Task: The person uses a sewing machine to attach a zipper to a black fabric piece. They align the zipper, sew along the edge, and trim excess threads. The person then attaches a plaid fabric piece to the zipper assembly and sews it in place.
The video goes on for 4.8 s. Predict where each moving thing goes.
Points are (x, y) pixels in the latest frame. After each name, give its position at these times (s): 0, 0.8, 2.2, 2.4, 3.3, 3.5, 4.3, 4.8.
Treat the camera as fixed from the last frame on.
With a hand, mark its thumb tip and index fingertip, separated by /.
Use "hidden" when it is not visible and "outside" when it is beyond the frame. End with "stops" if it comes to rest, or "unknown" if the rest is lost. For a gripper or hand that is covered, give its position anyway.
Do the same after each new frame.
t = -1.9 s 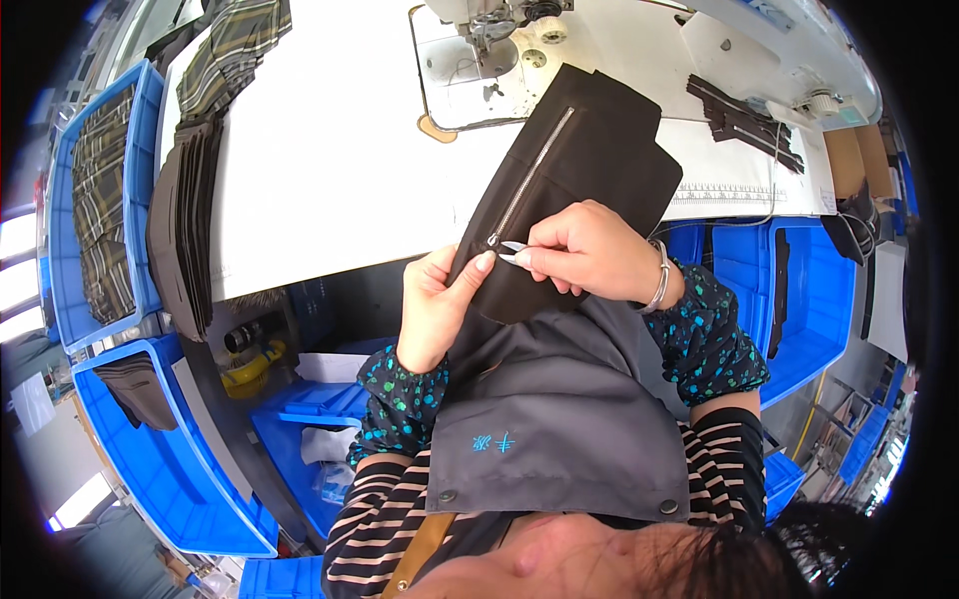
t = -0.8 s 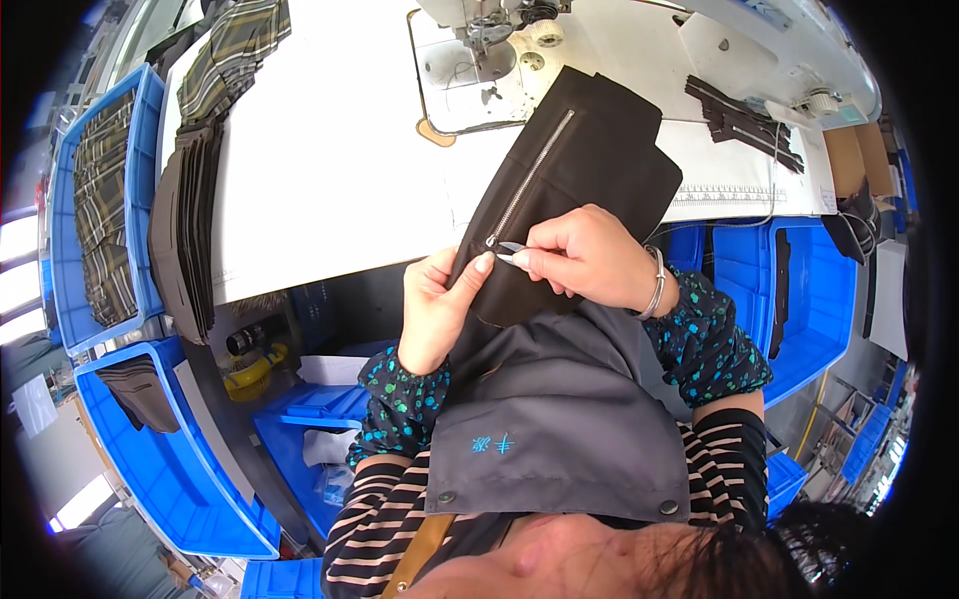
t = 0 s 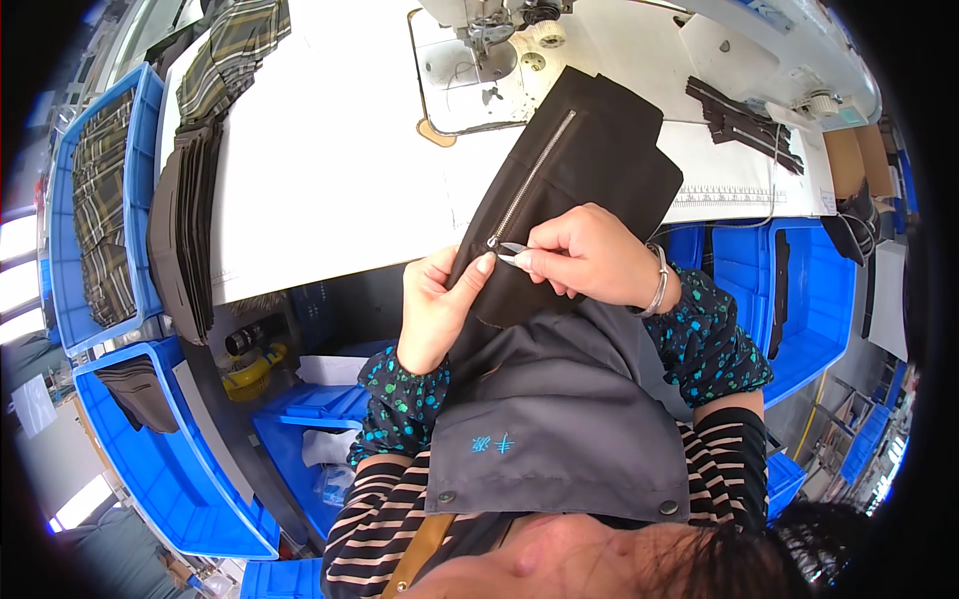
black fabric panel with zipper: (565, 189) (563, 185) (557, 183) (558, 181) (558, 184) (553, 185) (517, 215) (516, 213)
red-handled thread snips: (527, 258) (536, 231) (529, 231) (528, 231) (528, 230) (543, 223) (723, 154) (723, 154)
left hand: (489, 256)/(498, 249) (493, 260)/(500, 248) (499, 263)/(502, 248) (497, 259)/(501, 245) (500, 264)/(503, 251) (502, 270)/(501, 252) (449, 263)/(453, 250) (442, 264)/(451, 253)
right hand: (520, 257)/(544, 283) (523, 223)/(543, 256) (522, 224)/(541, 255) (520, 224)/(543, 256) (521, 225)/(544, 256) (545, 205)/(558, 237) (552, 213)/(546, 148) (555, 213)/(547, 146)

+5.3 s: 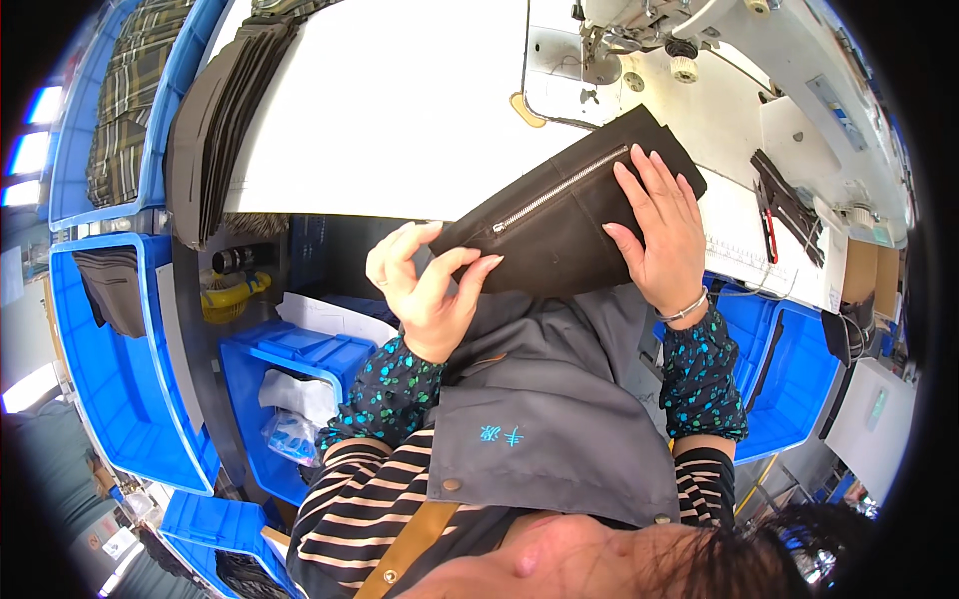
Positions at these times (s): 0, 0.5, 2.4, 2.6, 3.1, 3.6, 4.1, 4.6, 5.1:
black fabric panel with zipper: (569, 211) (569, 207) (572, 209) (572, 209) (572, 206) (586, 216) (586, 214) (579, 214) (637, 162)
left hand: (486, 257)/(463, 252) (483, 255)/(471, 260) (485, 256)/(481, 256) (468, 276)/(460, 280) (426, 266)/(412, 250) (482, 250)/(511, 238) (477, 248)/(512, 238) (432, 255)/(488, 247) (418, 237)/(394, 215)

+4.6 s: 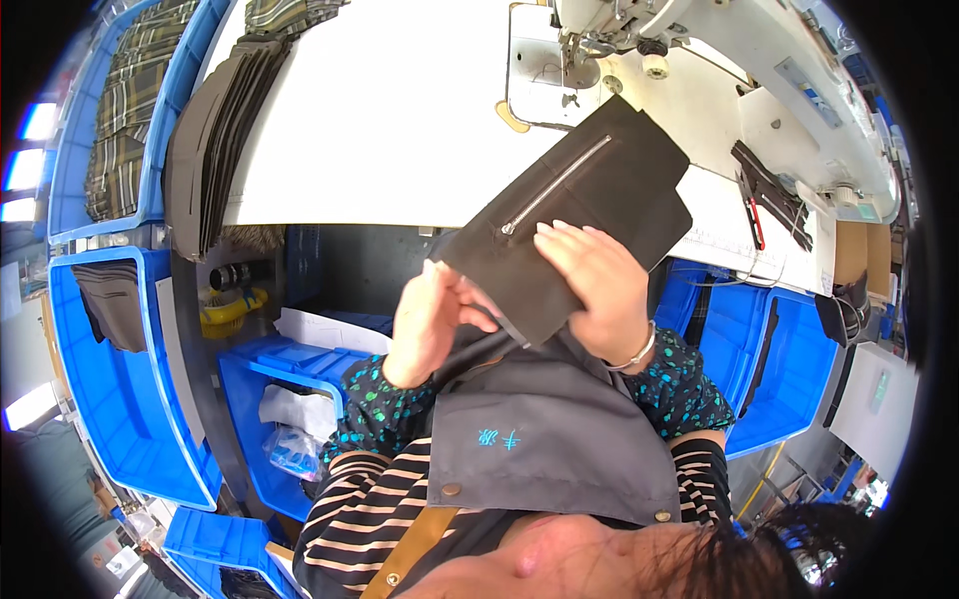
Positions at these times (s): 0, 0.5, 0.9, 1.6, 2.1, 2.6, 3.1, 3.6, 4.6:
black fabric panel with zipper: (566, 214) (619, 161) (618, 207) (626, 222) (604, 237) (605, 220) (584, 285) (587, 276) (573, 255)
left hand: (427, 259)/(481, 251) (413, 242)/(390, 221) (541, 222)/(525, 211) (548, 194)/(534, 192) (572, 261)/(545, 189) (513, 200)/(524, 201) (546, 211)/(540, 200) (530, 208)/(538, 203) (496, 259)/(508, 241)
right hand: (557, 277)/(544, 237) (665, 170)/(628, 151) (663, 199)/(622, 195) (683, 207)/(629, 182) (619, 252)/(597, 209) (644, 194)/(603, 186) (600, 240)/(569, 210) (618, 233)/(606, 203) (593, 225)/(596, 201)

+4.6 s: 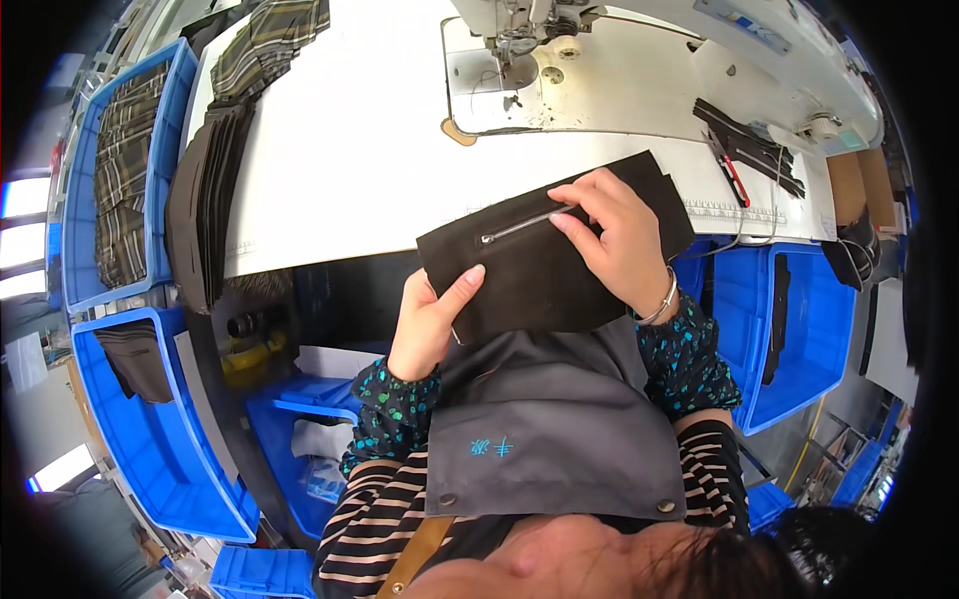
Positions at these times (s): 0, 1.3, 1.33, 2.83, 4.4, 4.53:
black fabric panel with zipper: (548, 252) (514, 302) (515, 302) (515, 298) (780, 322) (765, 310)
left hand: (474, 269)/(485, 249) (496, 270)/(509, 261) (496, 271)/(510, 260) (504, 282)/(505, 263) (431, 171)/(424, 164) (444, 163)/(436, 158)
right hand: (562, 219)/(559, 195) (521, 297)/(527, 291) (521, 297)/(526, 291) (522, 284)/(521, 278) (799, 331)/(809, 325) (782, 323)/(793, 317)

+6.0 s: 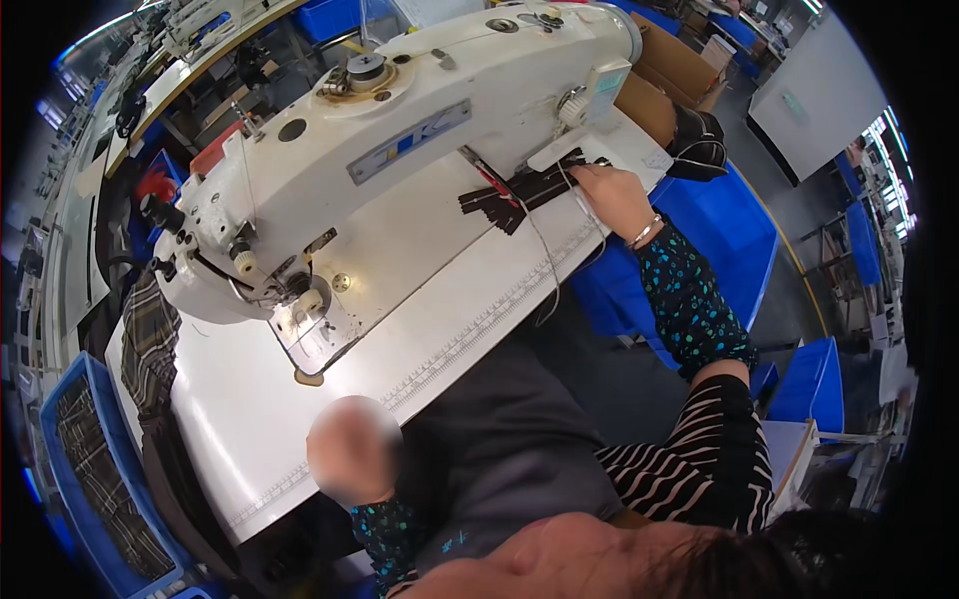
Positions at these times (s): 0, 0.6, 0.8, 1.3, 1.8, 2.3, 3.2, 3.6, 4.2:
dark zipper with metal teeth: hidden hidden hidden (541, 182) (562, 327) (410, 384) (384, 379) (400, 381) (402, 357)
plaid fabric piece: hidden hidden hidden hidden hidden hidden (144, 353) (358, 389) (366, 368)
left hand: (348, 409)/(344, 405) (348, 409)/(344, 405) (348, 408)/(344, 404) (349, 408)/(345, 404) (365, 406)/(353, 394) (251, 332)/(230, 317) (147, 396)/(134, 378) (348, 439)/(342, 400) (332, 375)/(326, 360)
right hand: (586, 181)/(574, 170) (589, 181)/(576, 171) (591, 172)/(582, 162) (568, 164)/(569, 163) (536, 275)/(519, 260) (390, 361)/(374, 361) (382, 349)/(353, 352) (380, 363)/(353, 360) (377, 341)/(349, 338)

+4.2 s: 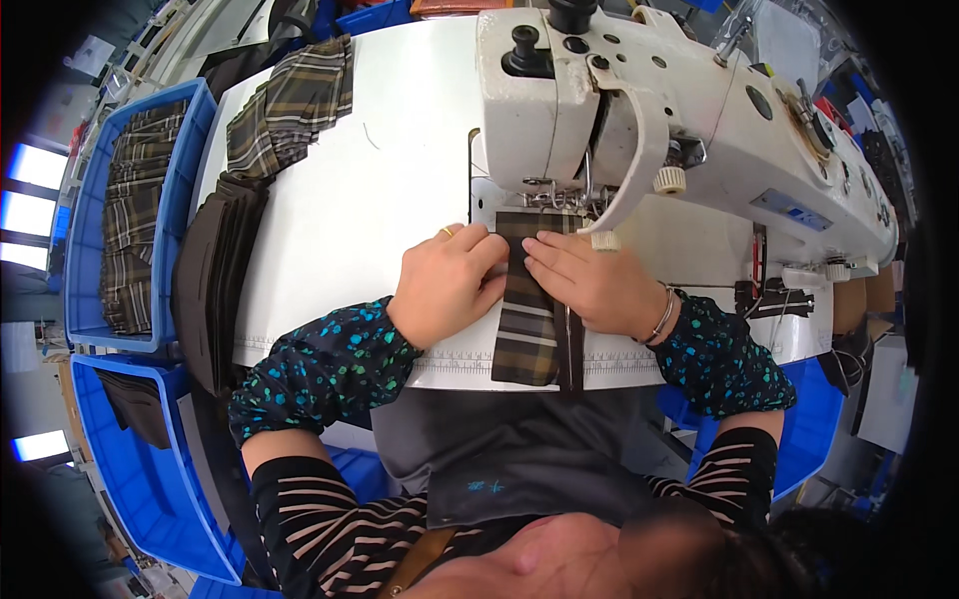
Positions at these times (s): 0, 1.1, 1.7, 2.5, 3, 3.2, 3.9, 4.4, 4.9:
dark zipper with metal teeth: (569, 322) (566, 317) (572, 309) (569, 358) (565, 391) (564, 404) (552, 302) (553, 308) (547, 313)
plaid fabric piece: (527, 302) (532, 320) (541, 302) (545, 281) (548, 289) (546, 288) (535, 297) (533, 301) (533, 311)
left hand: (486, 281)/(495, 264) (495, 297)/(521, 248) (516, 276)/(524, 218) (500, 376)/(518, 358) (518, 310)/(524, 249) (518, 304)/(526, 242) (523, 315)/(523, 248) (529, 318)/(525, 236) (538, 352)/(528, 251)
right hand: (558, 288)/(536, 264) (559, 275)/(536, 253) (560, 256)/(545, 236) (555, 378)/(547, 364) (543, 396)/(555, 374) (552, 386)/(560, 366) (566, 281)/(548, 251) (561, 286)/(543, 243) (566, 306)/(549, 251)

